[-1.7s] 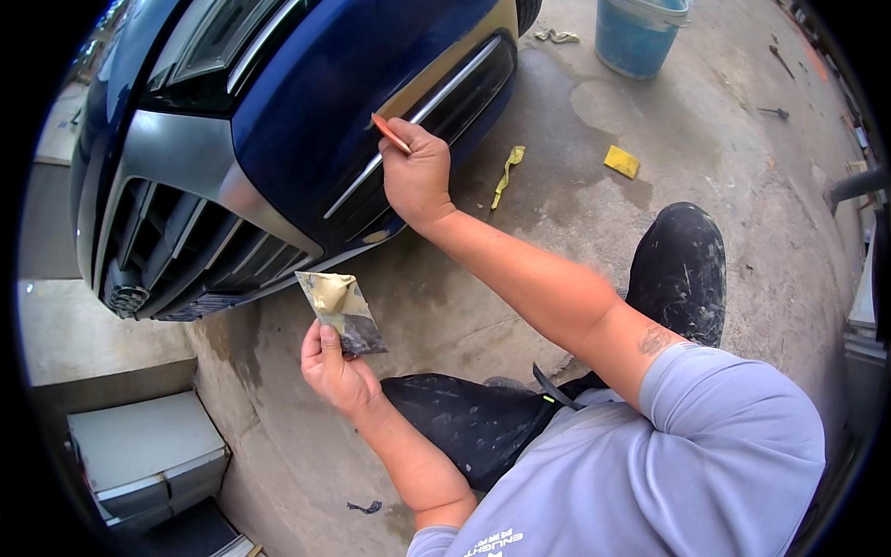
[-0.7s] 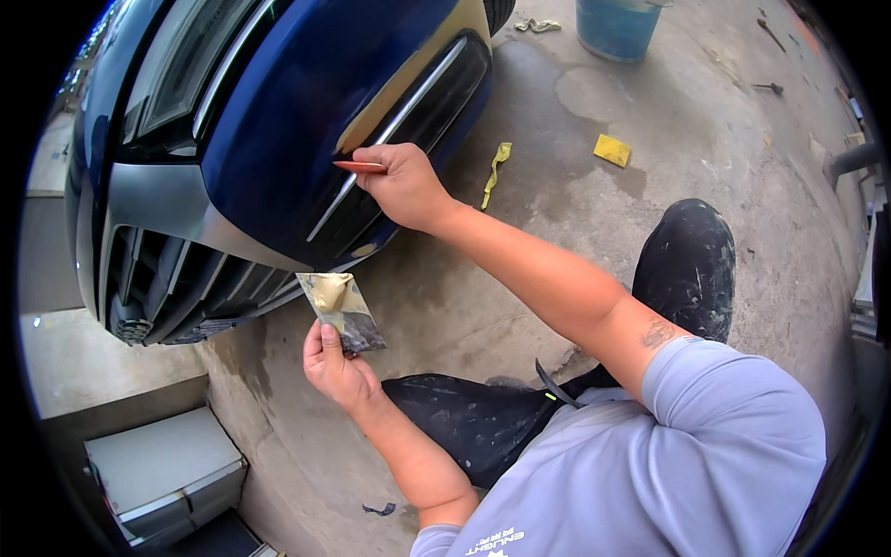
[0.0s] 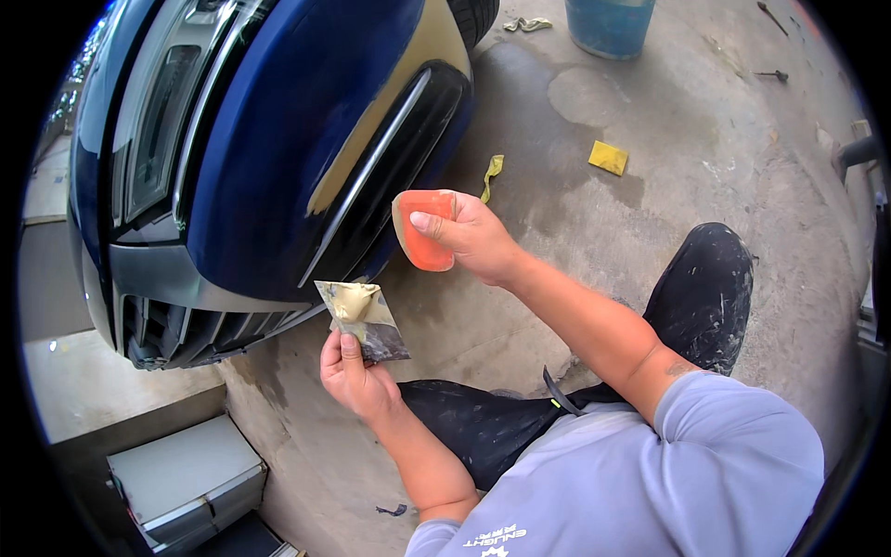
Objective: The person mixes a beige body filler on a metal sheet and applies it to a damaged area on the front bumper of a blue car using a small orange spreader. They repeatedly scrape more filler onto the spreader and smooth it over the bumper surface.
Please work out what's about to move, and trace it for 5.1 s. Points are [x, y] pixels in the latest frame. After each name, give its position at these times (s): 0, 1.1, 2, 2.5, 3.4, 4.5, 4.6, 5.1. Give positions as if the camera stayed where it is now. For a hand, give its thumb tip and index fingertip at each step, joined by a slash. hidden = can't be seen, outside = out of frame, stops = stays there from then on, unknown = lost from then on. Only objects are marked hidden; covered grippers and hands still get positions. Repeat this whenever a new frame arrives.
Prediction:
orange plastic spreader: [425, 230] [492, 156] [440, 48] [403, 111] [444, 57] [425, 73] [401, 109] [455, 77]
metal mixing sheets with beige filler: [362, 320] [398, 258] [382, 338] [391, 340] [405, 327] [412, 328] [410, 328] [416, 323]
left hand: [346, 335]/[342, 320] [397, 280]/[381, 268] [368, 361]/[360, 352] [374, 358]/[367, 349] [390, 346]/[384, 337] [396, 344]/[389, 337] [395, 344]/[389, 337] [401, 338]/[396, 329]
right hand: [414, 220]/[406, 217] [532, 185]/[535, 179] [438, 53]/[438, 58] [409, 111]/[408, 108] [434, 64]/[432, 67] [421, 77]/[416, 76] [409, 113]/[400, 104] [448, 61]/[446, 56]

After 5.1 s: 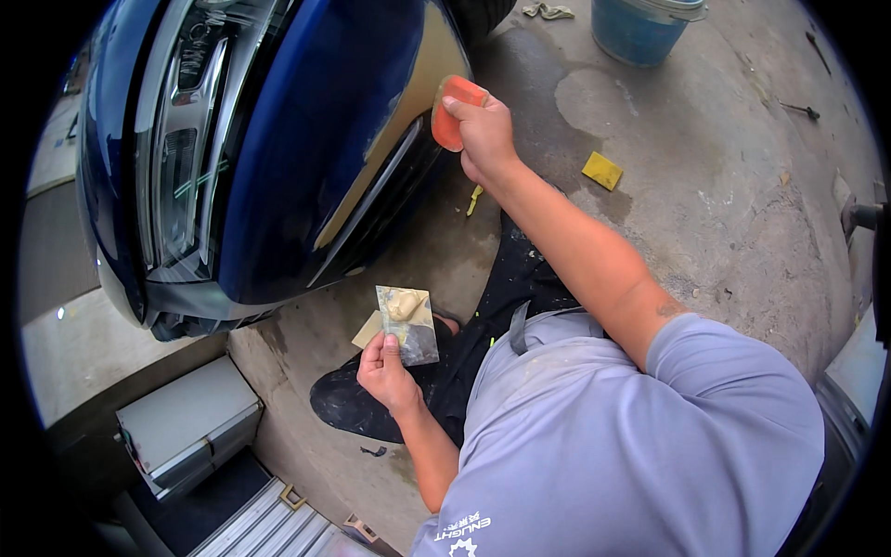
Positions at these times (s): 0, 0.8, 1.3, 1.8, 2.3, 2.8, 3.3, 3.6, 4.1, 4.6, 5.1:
orange plastic spreader: [454, 113] [450, 114] [481, 122] [444, 130] [482, 119] [453, 125] [486, 117] [477, 117] [528, 150] [490, 246] [475, 252]
metal mixing sheets with beige filler: [402, 324] [404, 319] [406, 306] [412, 298] [430, 290] [434, 287] [431, 294] [433, 293] [447, 253] [436, 265] [417, 263]
left hand: [390, 337]/[386, 328] [389, 330]/[386, 322] [390, 318]/[387, 309] [396, 307]/[395, 299] [416, 296]/[415, 289] [421, 292]/[421, 287] [418, 300]/[418, 294] [418, 299]/[417, 293] [431, 264]/[429, 258] [429, 283]/[422, 275] [414, 283]/[406, 276]
right hand: [448, 96]/[447, 87] [437, 103]/[436, 94] [476, 108]/[475, 100] [433, 127]/[430, 119] [477, 107]/[475, 101] [440, 119]/[437, 113] [480, 104]/[477, 99] [469, 105]/[466, 99] [519, 154]/[513, 149] [511, 270]/[508, 259] [499, 276]/[490, 265]

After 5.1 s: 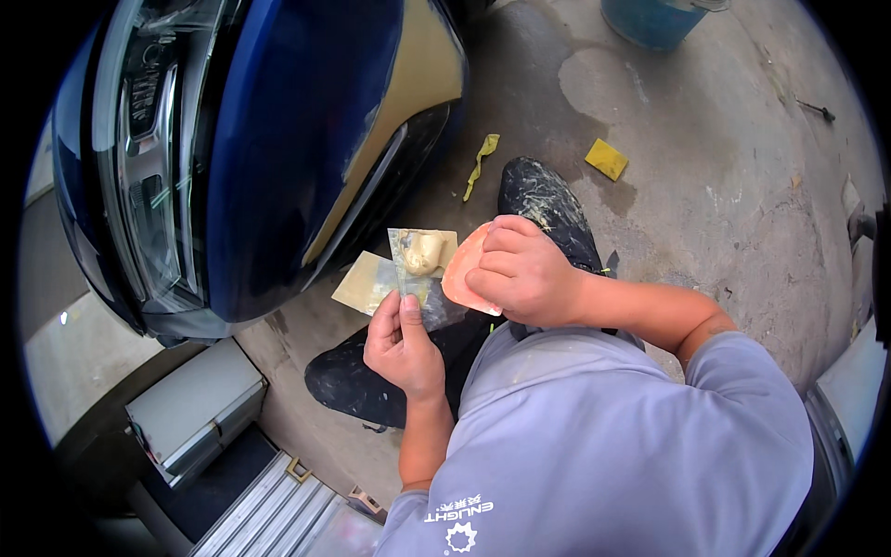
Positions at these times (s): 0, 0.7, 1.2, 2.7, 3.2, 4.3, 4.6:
orange plastic spreader: [471, 269] [491, 66] [477, 50] [471, 38] [471, 100] [463, 43] [458, 107]
metal mixing sheets with beige filler: [411, 277] [420, 288] [424, 292] [437, 285] [448, 284] stops
left hand: [408, 299]/[400, 289] [406, 304]/[404, 294] [410, 303]/[409, 296] [425, 294]/[422, 288] [435, 293]/[431, 286] stops
right hand: [495, 293]/[486, 285] [480, 77]/[476, 63] [469, 64]/[462, 52] [466, 50]/[457, 40] [466, 100]/[456, 92] [453, 50]/[444, 42] [457, 108]/[441, 99]

